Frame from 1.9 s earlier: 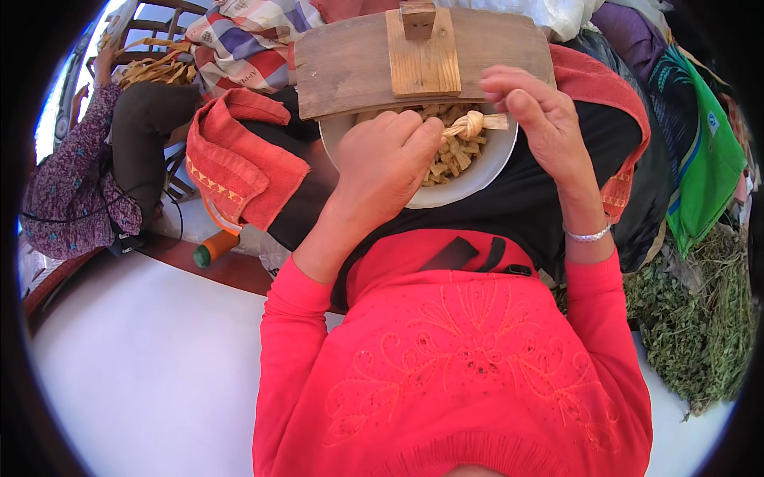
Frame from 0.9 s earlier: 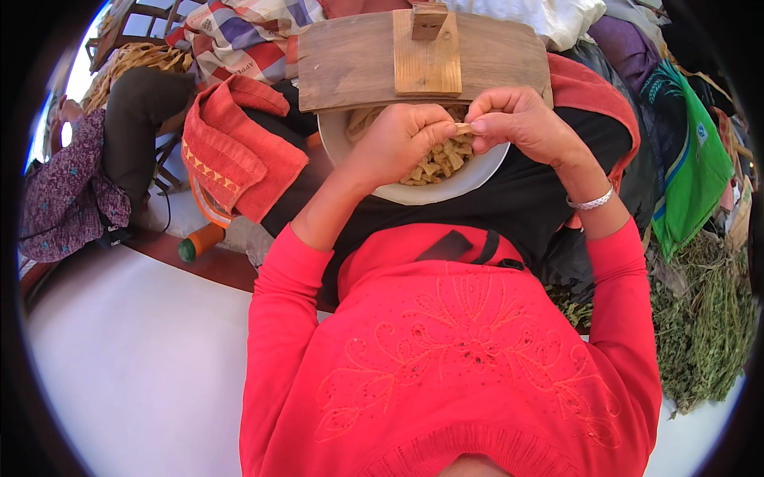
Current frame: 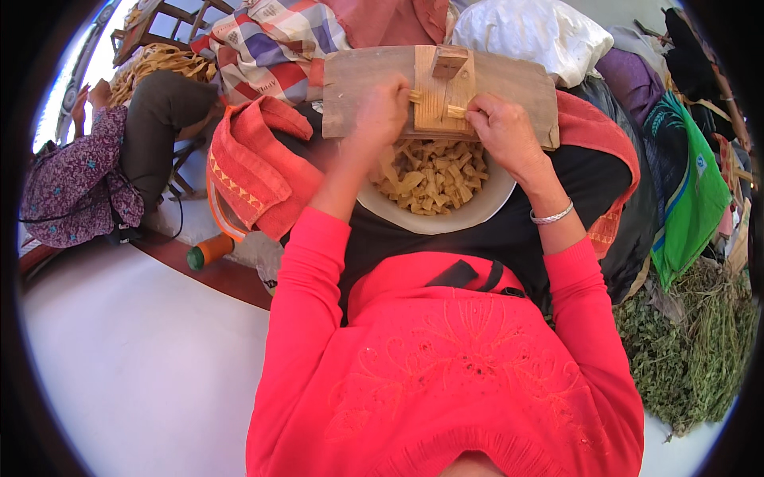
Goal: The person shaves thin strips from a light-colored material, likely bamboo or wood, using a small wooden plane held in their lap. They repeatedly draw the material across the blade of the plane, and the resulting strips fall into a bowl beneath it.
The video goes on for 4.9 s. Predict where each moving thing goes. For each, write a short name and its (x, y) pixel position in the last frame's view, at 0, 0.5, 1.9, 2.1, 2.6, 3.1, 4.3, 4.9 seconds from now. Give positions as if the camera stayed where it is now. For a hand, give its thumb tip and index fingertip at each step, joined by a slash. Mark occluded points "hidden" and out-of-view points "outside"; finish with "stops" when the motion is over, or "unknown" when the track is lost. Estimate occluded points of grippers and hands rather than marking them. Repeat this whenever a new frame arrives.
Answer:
pale yellow pliable strip: (413, 95) (458, 156) (511, 184) (495, 150) (483, 162) (470, 175) (473, 163) (465, 147)
left hand: (410, 93)/(408, 91) (468, 163)/(465, 160) (479, 165)/(487, 179) (491, 174)/(499, 162) (467, 176)/(470, 169) (472, 182)/(473, 161) (459, 166)/(455, 165) (449, 148)/(449, 156)
right hand: (474, 114)/(471, 110) (471, 173)/(479, 173) (486, 200)/(469, 199) (485, 143)/(475, 130) (477, 162)/(478, 156) (468, 174)/(457, 169) (486, 161)/(481, 159) (487, 149)/(482, 150)

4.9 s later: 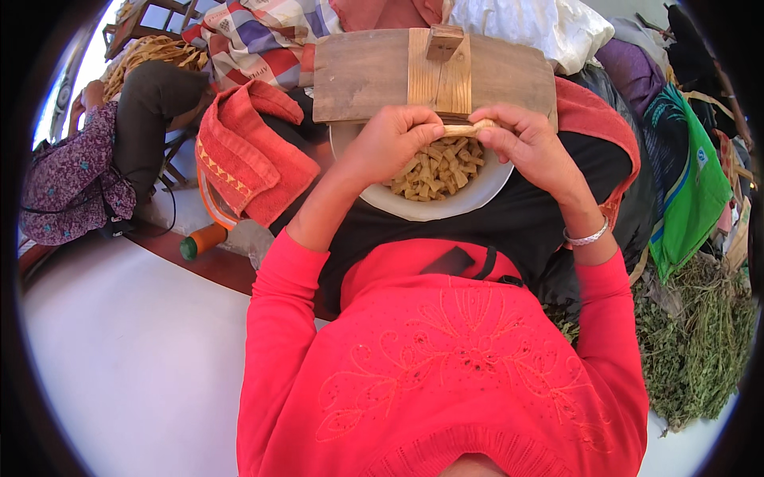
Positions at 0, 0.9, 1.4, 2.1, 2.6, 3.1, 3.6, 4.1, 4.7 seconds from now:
pale yellow pliable strip: (460, 129) (403, 80) (442, 158) (414, 138) (464, 174) (491, 151) (480, 146) (473, 152) (465, 142)
left hand: (443, 129)/(443, 138) (417, 89)/(420, 86) (442, 169)/(446, 156) (416, 126)/(435, 128) (461, 173)/(446, 173) (488, 166)/(496, 141) (463, 165)/(466, 148) (452, 161)/(464, 137) (454, 125)/(474, 151)
right hand: (482, 131)/(477, 132) (475, 122)/(467, 113) (476, 177)/(485, 171) (443, 203)/(439, 165) (463, 155)/(477, 166) (476, 151)/(467, 120) (475, 150)/(474, 143) (469, 145)/(451, 142) (475, 132)/(472, 132)

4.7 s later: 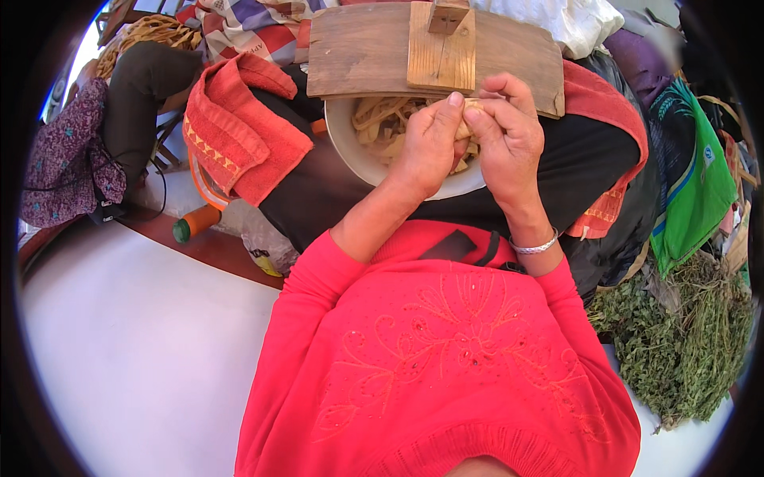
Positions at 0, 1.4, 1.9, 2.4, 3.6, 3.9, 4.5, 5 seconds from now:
pale yellow pliable strip: (467, 117) (439, 68) (432, 67) (396, 119) hidden hidden hidden hidden
long pale yellow pliable strip: hidden hidden hidden hidden (548, 372) (586, 212) (388, 122) (409, 212)
left hand: (455, 99)/(476, 127) (424, 64)/(431, 69) (420, 57)/(413, 55) (387, 112)/(386, 109) (354, 428)/(400, 308) (133, 254)/(193, 186) (351, 217)/(367, 135) (289, 158)/(289, 135)
right hand: (477, 107)/(474, 107) (476, 71)/(472, 71) (473, 64)/(473, 65) (405, 140)/(403, 138) (571, 380)/(572, 335) (649, 207)/(664, 192) (404, 245)/(412, 194) (542, 232)/(545, 218)

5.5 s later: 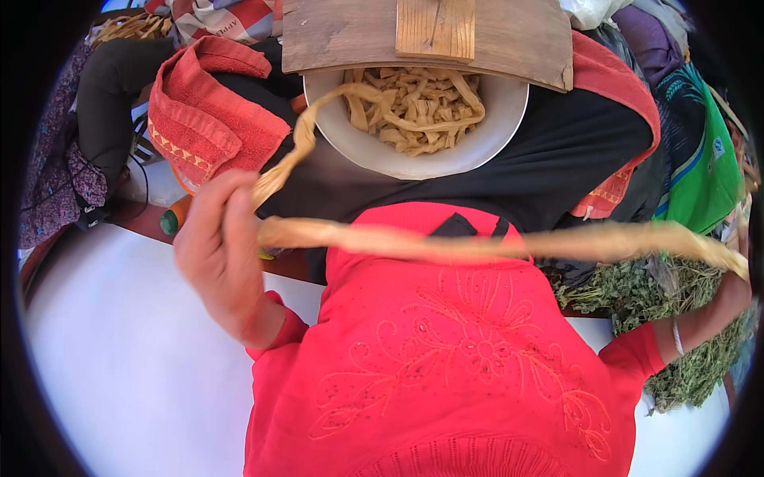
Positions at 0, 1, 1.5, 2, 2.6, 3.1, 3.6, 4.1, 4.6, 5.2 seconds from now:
long pale yellow pliable strip: (466, 247) (489, 114) (488, 139) (502, 53) (476, 91) (482, 74) (462, 78) (469, 86) (441, 41) (434, 19)
left hand: (237, 194)/(246, 180) (442, 136)/(466, 91) (501, 110)/(480, 104) (503, 83)/(510, 77) (458, 97)/(473, 71) (475, 74)/(466, 72) (438, 92)/(441, 81) (442, 91)/(438, 80) (416, 52)/(415, 53) (410, 18)/(413, 19)
right hand: (743, 232)/(749, 225) (523, 162)/(527, 149) (490, 132)/(497, 145) (497, 55)/(488, 34) (473, 83)/(446, 88) (477, 89)/(476, 89) (506, 63)/(493, 55) (508, 97)/(514, 89) (515, 38)/(504, 32) (472, 17)/(468, 17)

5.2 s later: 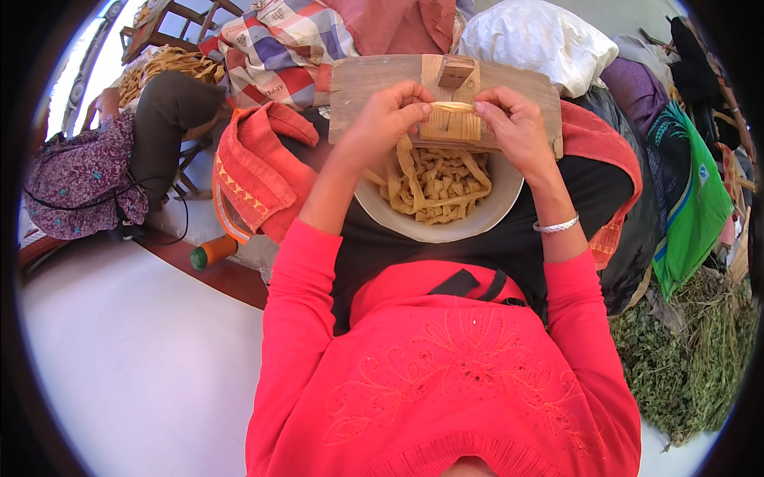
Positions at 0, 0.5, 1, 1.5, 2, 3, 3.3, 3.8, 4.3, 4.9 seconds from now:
long pale yellow pliable strip: (449, 107) (445, 136) (490, 133) (479, 159) (475, 158) (457, 136) (450, 106) (441, 131) (500, 163) (484, 170)
left hand: (431, 107)/(433, 107) (451, 129)/(449, 138) (454, 132)/(472, 151) (455, 167)/(462, 151) (472, 161)/(469, 154) (436, 127)/(436, 132) (429, 96)/(432, 97) (442, 131)/(444, 139) (470, 152)/(483, 165) (466, 176)/(476, 153)
right hand: (478, 105)/(475, 104) (460, 120)/(462, 117) (487, 139)/(463, 137) (468, 157)/(466, 162) (474, 169)/(469, 161) (486, 130)/(482, 129) (476, 103)/(473, 105) (456, 130)/(459, 119) (475, 168)/(456, 159) (477, 165)/(464, 170)

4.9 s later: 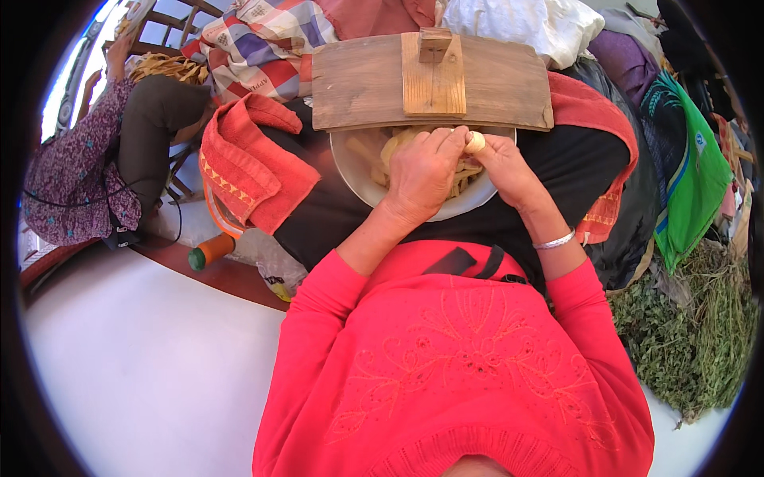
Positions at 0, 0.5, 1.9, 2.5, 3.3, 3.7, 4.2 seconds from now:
long pale yellow pliable strip: (474, 142) (465, 120) (413, 82) (491, 146) (459, 135) (456, 124) (439, 131)
left hand: (456, 149)/(463, 125) (461, 123)/(456, 122) (404, 83)/(401, 86) (446, 109)/(458, 126) (451, 147)/(452, 129) (449, 126)/(442, 128) (415, 145)/(413, 141)
right hand: (465, 138)/(453, 144) (474, 123)/(469, 118) (461, 90)/(462, 86) (465, 147)/(443, 141) (459, 132)/(440, 134) (458, 136)/(455, 129) (493, 84)/(486, 72)

